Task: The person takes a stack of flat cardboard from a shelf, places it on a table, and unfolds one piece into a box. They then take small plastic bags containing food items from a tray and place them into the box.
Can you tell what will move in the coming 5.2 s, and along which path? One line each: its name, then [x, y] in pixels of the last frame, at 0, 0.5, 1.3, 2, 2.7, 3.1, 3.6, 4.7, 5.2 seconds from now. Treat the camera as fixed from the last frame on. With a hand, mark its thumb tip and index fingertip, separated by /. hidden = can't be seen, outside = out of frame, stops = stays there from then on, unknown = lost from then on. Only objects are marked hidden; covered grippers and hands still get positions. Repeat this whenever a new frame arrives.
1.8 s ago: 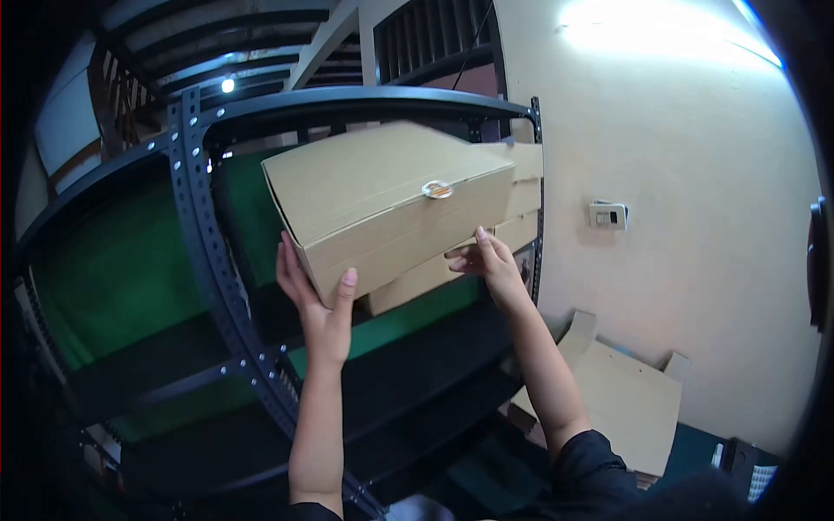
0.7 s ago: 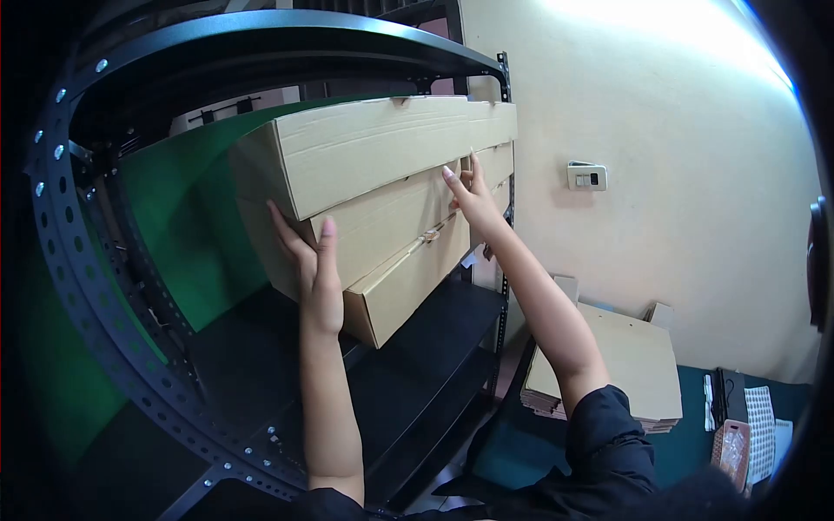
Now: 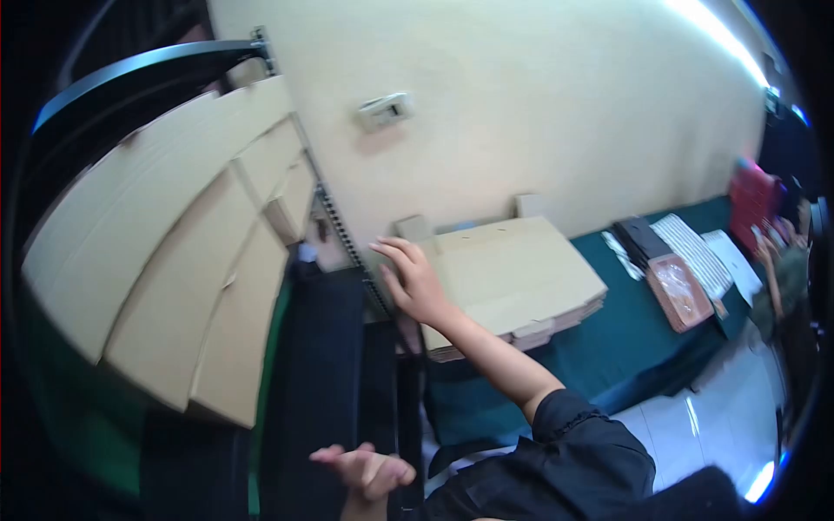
foldable cardboard box blank: [502, 276] [502, 276] [524, 269] [552, 242] [658, 245] [641, 265] [619, 275] [623, 266] [617, 265]
left hand: [383, 457]/[377, 459] [410, 349]/[410, 342] [438, 334]/[425, 332] [532, 287]/[512, 281] [647, 274]/[637, 261] [609, 310]/[598, 302] [612, 329]/[598, 314] [609, 368]/[613, 363] [610, 372]/[613, 366]
right hand: [388, 271]/[379, 247] [659, 342]/[657, 338] [604, 279]/[603, 274] [608, 262]/[603, 260] [694, 262]/[693, 256] [681, 271]/[680, 259] [668, 286]/[665, 276] [665, 211]/[660, 211] [636, 211]/[633, 197]

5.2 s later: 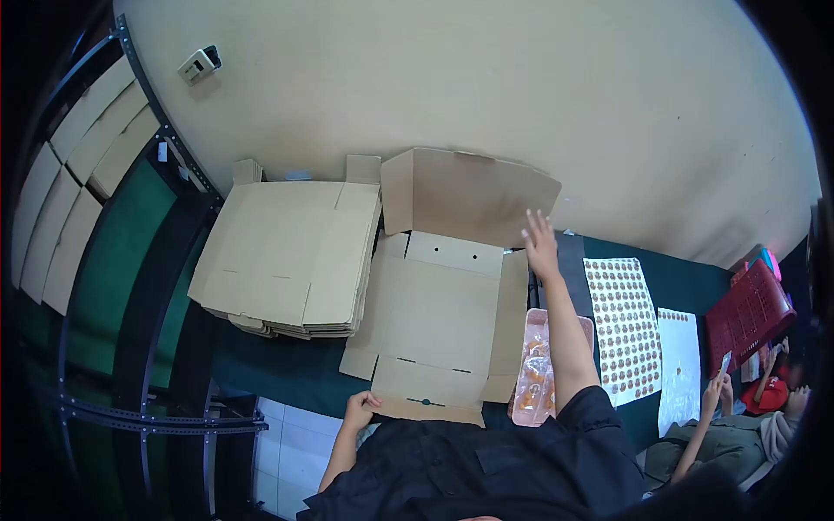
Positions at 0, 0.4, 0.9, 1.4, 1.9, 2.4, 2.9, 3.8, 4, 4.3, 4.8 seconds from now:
foldable cardboard box blank: [440, 297] [441, 302] [444, 306] [446, 305] [443, 307] [445, 306] [452, 305] [454, 288] [455, 288] [464, 287] [460, 284]
left hand: [371, 411]/[374, 407] [372, 415]/[380, 412] [379, 418]/[385, 416] [382, 419]/[386, 416] [369, 410]/[379, 386] [361, 380]/[345, 366] [400, 385]/[374, 361] [390, 363]/[382, 345] [365, 351]/[374, 338] [371, 359]/[397, 347] [400, 382]/[391, 364]
right hand: [524, 235]/[531, 213] [514, 292]/[525, 267] [512, 301]/[518, 274] [516, 304]/[525, 278] [503, 324]/[518, 297] [495, 369]/[516, 341] [494, 362]/[513, 337] [456, 399]/[452, 394] [459, 397]/[453, 393] [475, 378]/[468, 370] [521, 353]/[518, 355]

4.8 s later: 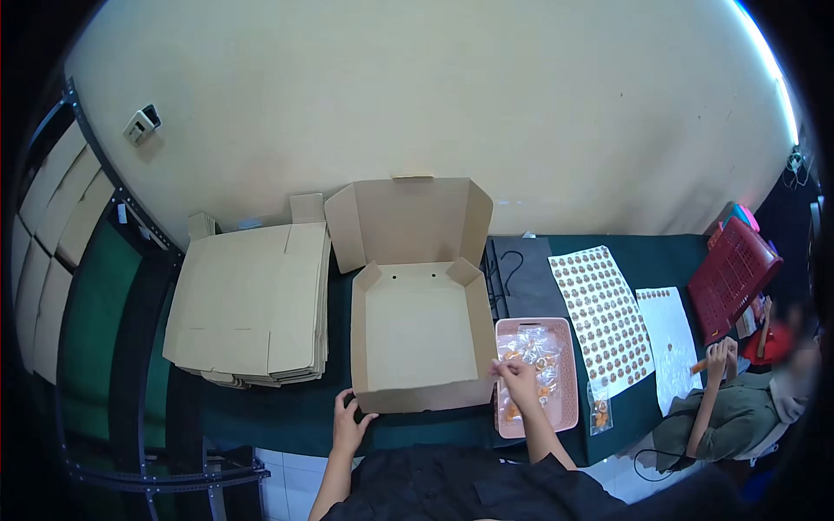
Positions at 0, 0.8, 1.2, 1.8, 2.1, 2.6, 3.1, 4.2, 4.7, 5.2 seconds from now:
foldable cardboard box blank: [417, 310] [417, 320] [410, 314] [414, 321] [412, 322] [422, 327] stops
clear zip bag of orange snacks: hidden hidden hidden [540, 393] [540, 393] [540, 393] [543, 384] [452, 392] [454, 394] [459, 394]
left hand: [376, 416]/[363, 399] [379, 421]/[375, 413] [371, 397]/[354, 383] [384, 409]/[383, 403] [379, 398]/[354, 370] [379, 410]/[367, 389] [374, 399]/[353, 373] [442, 393]/[450, 388] [451, 402]/[449, 387] [454, 397]/[453, 388]
right hand: [493, 368]/[491, 371] [512, 376]/[503, 368] [462, 394]/[481, 368] [461, 403]/[462, 399] [485, 374]/[492, 360] [476, 391]/[493, 369] [540, 392]/[563, 379] [456, 395]/[455, 381] [458, 395]/[454, 385] [466, 393]/[458, 386]

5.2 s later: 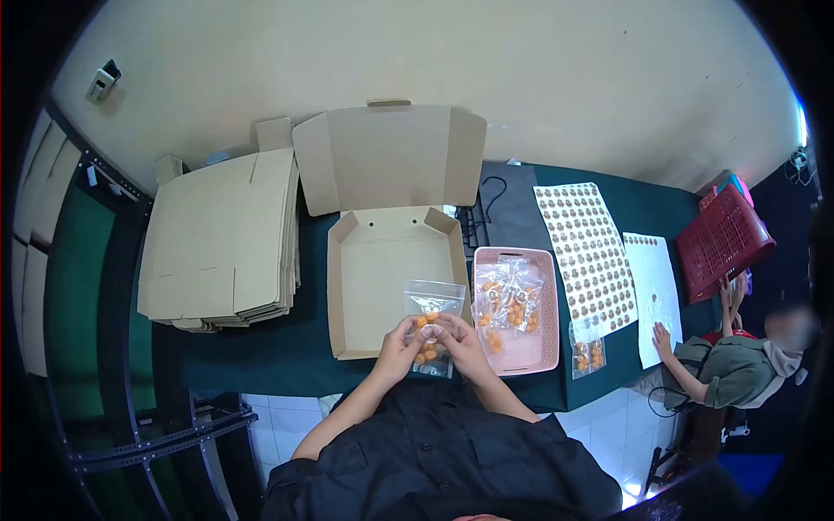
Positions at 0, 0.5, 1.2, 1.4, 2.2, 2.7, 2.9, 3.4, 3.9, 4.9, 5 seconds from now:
clear zip bag of orange snacks: [433, 328] [432, 324] [426, 327] [437, 330] [439, 330] [413, 327] [413, 327] [412, 322] [407, 320] [404, 314] [402, 316]
left hand: [428, 331]/[427, 321] [426, 330]/[426, 321] [412, 325]/[419, 321] [436, 344]/[430, 322] [388, 314]/[389, 298] [416, 341]/[408, 309] [404, 327]/[403, 319] [370, 315]/[373, 297] [405, 321]/[401, 300] [393, 321]/[401, 317] [391, 323]/[400, 320]
right hand: [440, 327]/[433, 318] [438, 325]/[431, 315] [435, 332]/[429, 315] [438, 323]/[435, 318] [450, 306]/[435, 299] [410, 320]/[415, 295] [419, 321]/[420, 310] [440, 308]/[428, 309] [409, 318]/[409, 310] stops

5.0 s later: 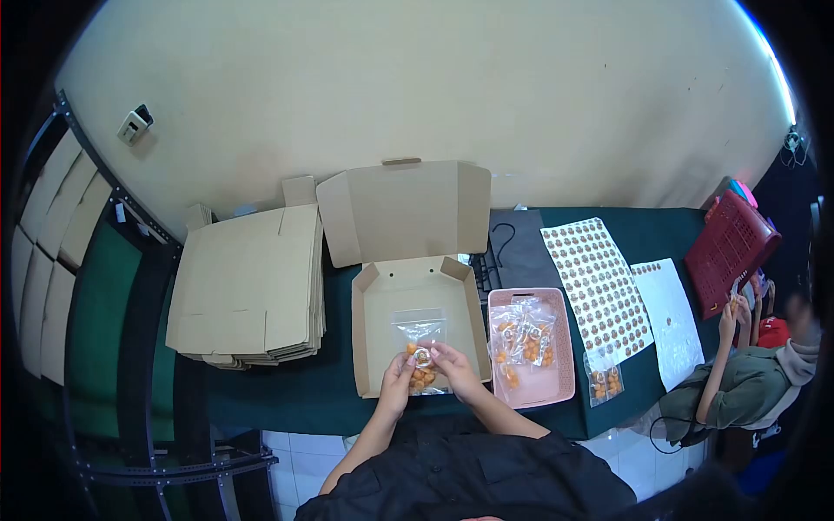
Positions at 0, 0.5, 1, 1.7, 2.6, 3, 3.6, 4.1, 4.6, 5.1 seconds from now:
clear zip bag of orange snacks: [421, 352] [421, 356] [387, 365] [382, 359] stops
clear zip bag of orange snacks: [506, 361] [506, 361] [506, 361] [503, 352] [477, 337] [405, 355] [407, 354] [408, 352] [412, 356] [419, 361]
left hand: [412, 359]/[419, 358] [424, 370]/[419, 358] [359, 366]/[353, 357] [377, 376]/[380, 369] [389, 360]/[392, 346] [401, 354]/[408, 352] [395, 355]/[407, 349] [395, 352]/[408, 352] [406, 364]/[411, 359] [416, 377]/[417, 360]
right hand: [432, 354]/[423, 346] [436, 349]/[428, 351] [401, 365]/[399, 366] [508, 350]/[510, 337] [486, 339]/[486, 329] [412, 360]/[411, 346] [417, 353]/[412, 346] stops

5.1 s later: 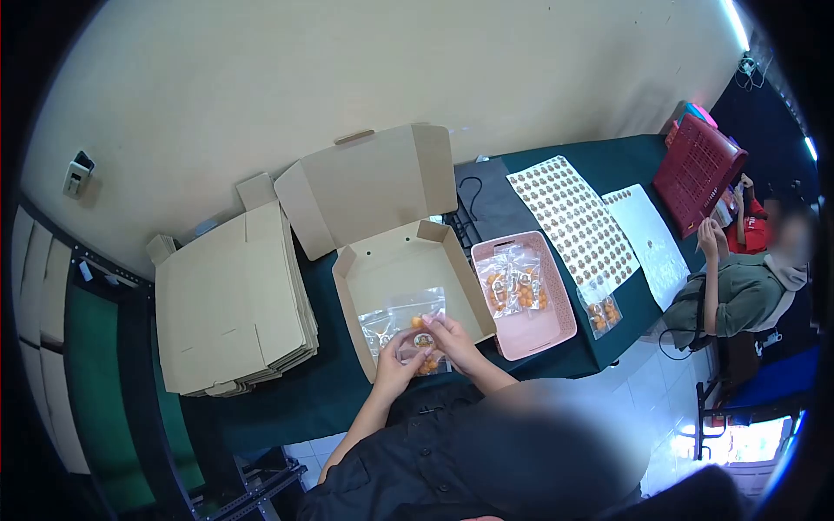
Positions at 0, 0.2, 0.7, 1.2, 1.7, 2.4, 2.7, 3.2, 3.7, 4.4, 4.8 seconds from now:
clear zip bag of orange snacks: [422, 333] [430, 347] [427, 371] [404, 324] [419, 372] [411, 338] [422, 345] [431, 339] [421, 328] [432, 321] [410, 332]
left hand: [424, 350]/[420, 333] [435, 360]/[430, 339] [404, 343]/[415, 344] [412, 336]/[401, 313] [401, 332]/[396, 320] [421, 340]/[400, 314] [419, 343]/[409, 324] [401, 341]/[414, 320] [412, 335]/[416, 331] [389, 339]/[384, 333] [391, 341]/[397, 342]
right hand: [424, 326]/[413, 321] [433, 317]/[432, 319] [439, 336]/[431, 341] [421, 326]/[418, 310] [421, 322]/[411, 324] [421, 330]/[411, 317] [420, 326]/[423, 310] [440, 309]/[431, 314] [431, 325]/[423, 319] [442, 311]/[442, 315] [423, 327]/[422, 324]

